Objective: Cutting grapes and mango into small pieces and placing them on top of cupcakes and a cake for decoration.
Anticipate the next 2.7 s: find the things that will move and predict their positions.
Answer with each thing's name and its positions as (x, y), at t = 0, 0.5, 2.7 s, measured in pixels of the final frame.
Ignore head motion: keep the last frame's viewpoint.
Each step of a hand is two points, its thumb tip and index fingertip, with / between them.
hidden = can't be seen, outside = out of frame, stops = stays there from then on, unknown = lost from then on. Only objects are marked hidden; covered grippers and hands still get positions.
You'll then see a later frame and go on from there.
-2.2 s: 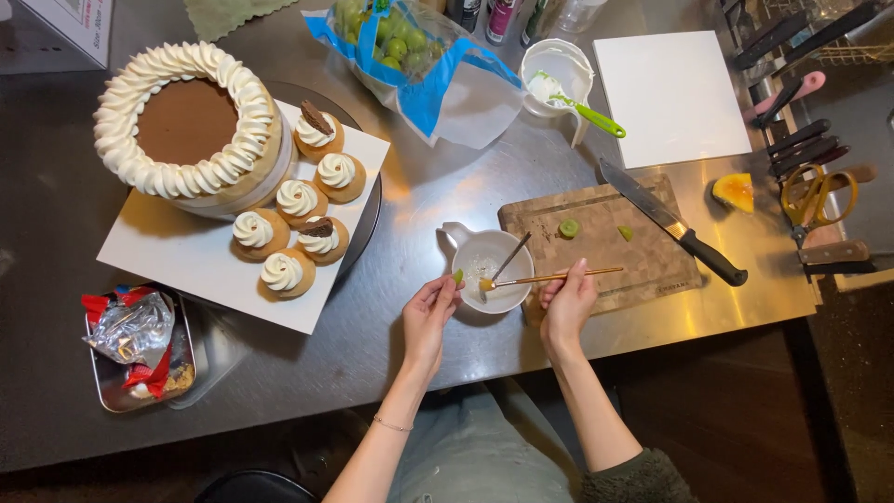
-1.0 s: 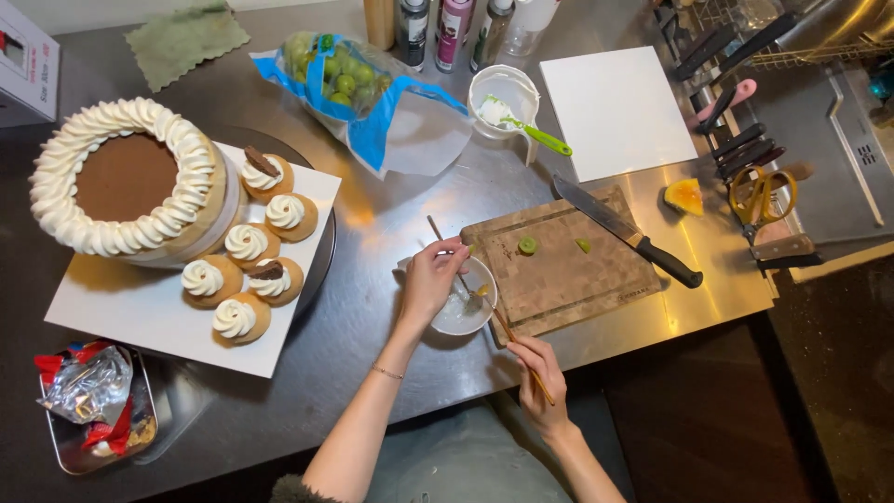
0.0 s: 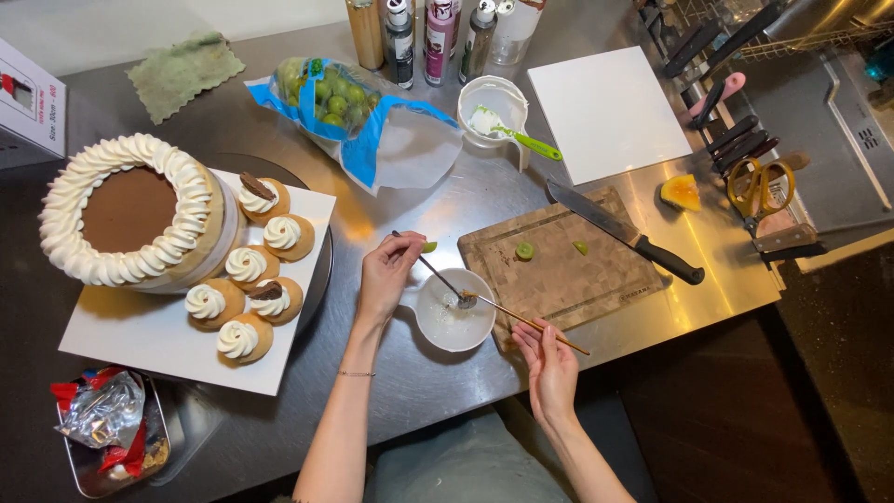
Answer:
wooden-handled fan brush: (525, 323) (533, 306) hidden
right hand: (550, 329)/(534, 321) (560, 316)/(542, 308) outside

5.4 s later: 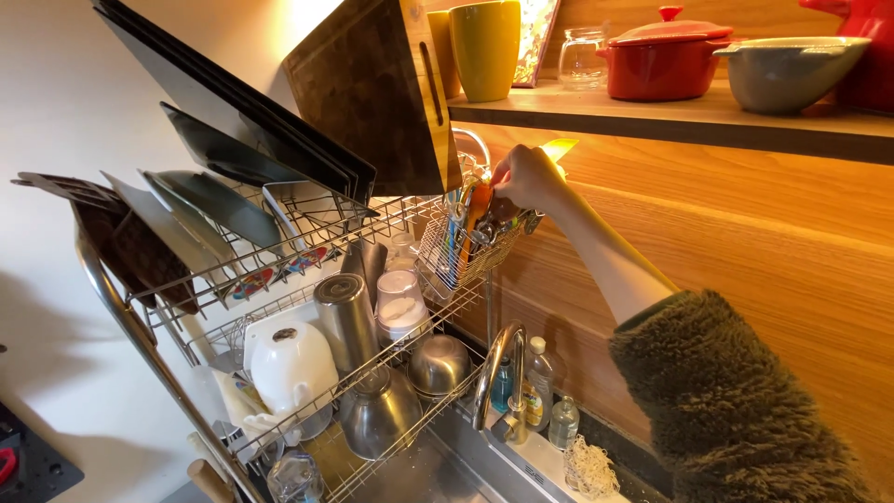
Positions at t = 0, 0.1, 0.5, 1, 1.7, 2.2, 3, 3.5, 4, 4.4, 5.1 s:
right hand: (494, 189)/(491, 186) (492, 186)/(486, 183) (512, 179)/(502, 169) (733, 245)/(733, 230) unknown

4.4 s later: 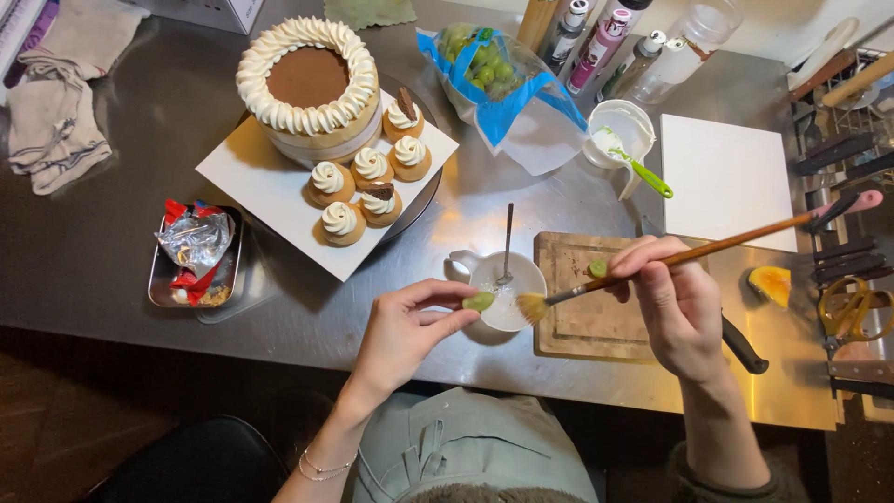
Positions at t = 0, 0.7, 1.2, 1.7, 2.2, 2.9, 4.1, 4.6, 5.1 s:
wooden-handled fan brush: (670, 260) (632, 276) (663, 272) (705, 231) (707, 268) (619, 284) (504, 244) (504, 244) (527, 266)
green grape wedge: (479, 300) (477, 322) (495, 316) (545, 306) (550, 306) (409, 264) (377, 197) stops
left hand: (477, 319)/(472, 291) (472, 337)/(476, 306) (496, 334)/(500, 303) (546, 324)/(546, 297) (547, 320)/(546, 291) (407, 280)/(407, 255) (375, 192)/(387, 195) (371, 196)/(383, 196) (453, 333)/(454, 314)
right hand: (638, 262)/(609, 273) (570, 293)/(547, 300) (598, 287)/(577, 291) (665, 243)/(644, 248) (680, 270)/(654, 274) (599, 278)/(586, 274) (382, 200)/(384, 191) (385, 204)/(387, 199) (540, 247)/(546, 257)

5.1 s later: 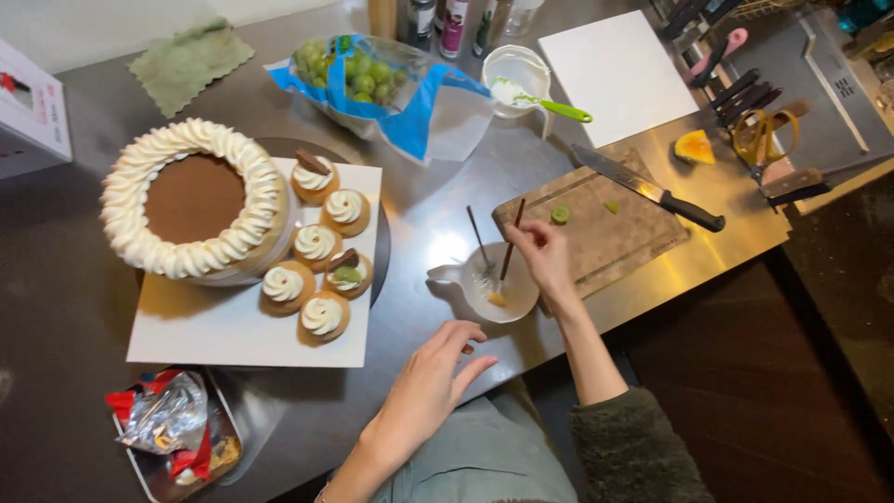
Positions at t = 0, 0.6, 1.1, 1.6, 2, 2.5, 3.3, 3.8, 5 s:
wooden-handled fan brush: (508, 251) (546, 269) (783, 252) (820, 205) (780, 168) (655, 162) (685, 197) (691, 219) (547, 263)
green grape wedge: hidden hidden hidden (687, 208) (636, 260) (533, 266) (499, 254) (504, 261) (421, 274)
left hand: (492, 361)/(481, 342) (554, 238)/(546, 224) (589, 215)/(600, 207) (678, 212)/(673, 200) (637, 277)/(626, 252) (535, 285)/(526, 253) (505, 274)/(489, 240) (500, 277)/(491, 248) (423, 286)/(407, 265)
right hand: (511, 228)/(519, 232) (544, 270)/(533, 271) (827, 257)/(807, 258) (882, 196)/(850, 202) (826, 141)/(785, 159) (690, 115)/(662, 141) (718, 180)/(695, 183) (732, 208)/(687, 213) (546, 270)/(559, 264)

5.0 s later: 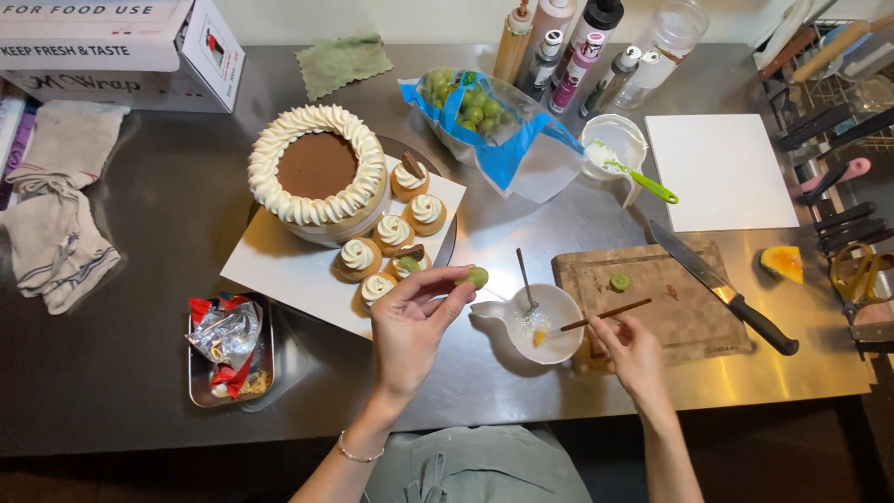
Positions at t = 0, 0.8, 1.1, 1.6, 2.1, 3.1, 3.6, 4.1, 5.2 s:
green grape wedge: (476, 277) (415, 179) (410, 169) (413, 171) (403, 157) stops
round green grape half: (620, 282) (620, 282) (620, 282) (620, 282) (622, 282) (626, 281) (723, 265) (614, 347) (536, 336)
left hand: (475, 288)/(467, 266) (338, 279)/(329, 246) (216, 304)/(223, 283) (200, 314)/(217, 288) (379, 394)/(369, 385) (516, 315)/(496, 324) (600, 342)/(596, 328) (612, 346)/(605, 329) (530, 338)/(522, 324)
right hand: (590, 326)/(605, 326) (420, 191)/(421, 177) (417, 175)/(415, 167) (420, 177)/(415, 172) (567, 220)/(566, 202) (618, 291)/(631, 254) (695, 278)/(730, 241) (668, 371)/(675, 344) (595, 330)/(586, 331)

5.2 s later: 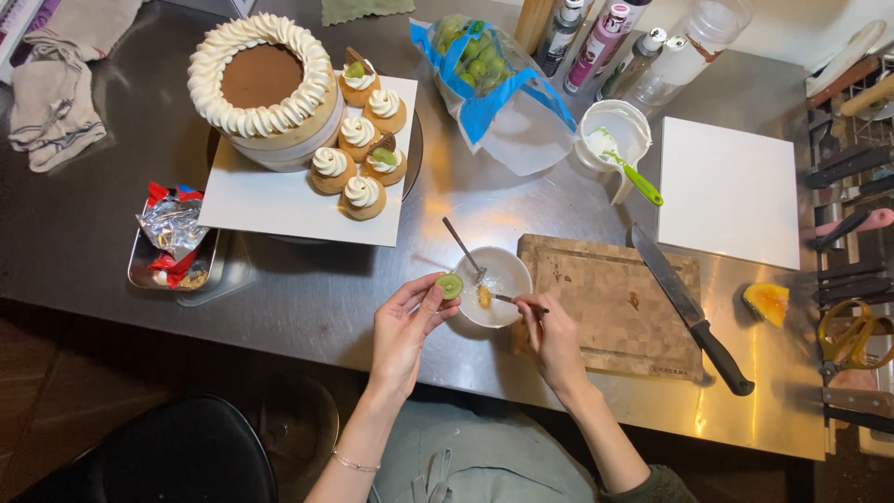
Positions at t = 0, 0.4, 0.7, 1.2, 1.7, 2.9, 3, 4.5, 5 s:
wooden-handled fan brush: (513, 300) (593, 299) (580, 308) (587, 312) (605, 309) (569, 252) (574, 251) (488, 274) (488, 274)
round green grape half: (448, 286) (464, 290) (472, 292) (476, 291) (476, 286) (440, 254) (431, 247) (381, 129) (379, 139)
left hand: (439, 286)/(442, 275) (457, 297)/(457, 278) (466, 301)/(468, 284) (471, 302)/(470, 278) (470, 297)/(469, 275) (426, 262)/(429, 242) (415, 252)/(421, 233) (188, 167)/(209, 142) (177, 183)/(180, 159)
right hand: (522, 304)/(515, 303) (646, 307)/(621, 305) (627, 313)/(598, 314) (632, 317)/(597, 314) (650, 320)/(615, 314) (618, 245)/(587, 252) (617, 245)/(586, 252) (357, 122)/(371, 113) (364, 129)/(374, 123)

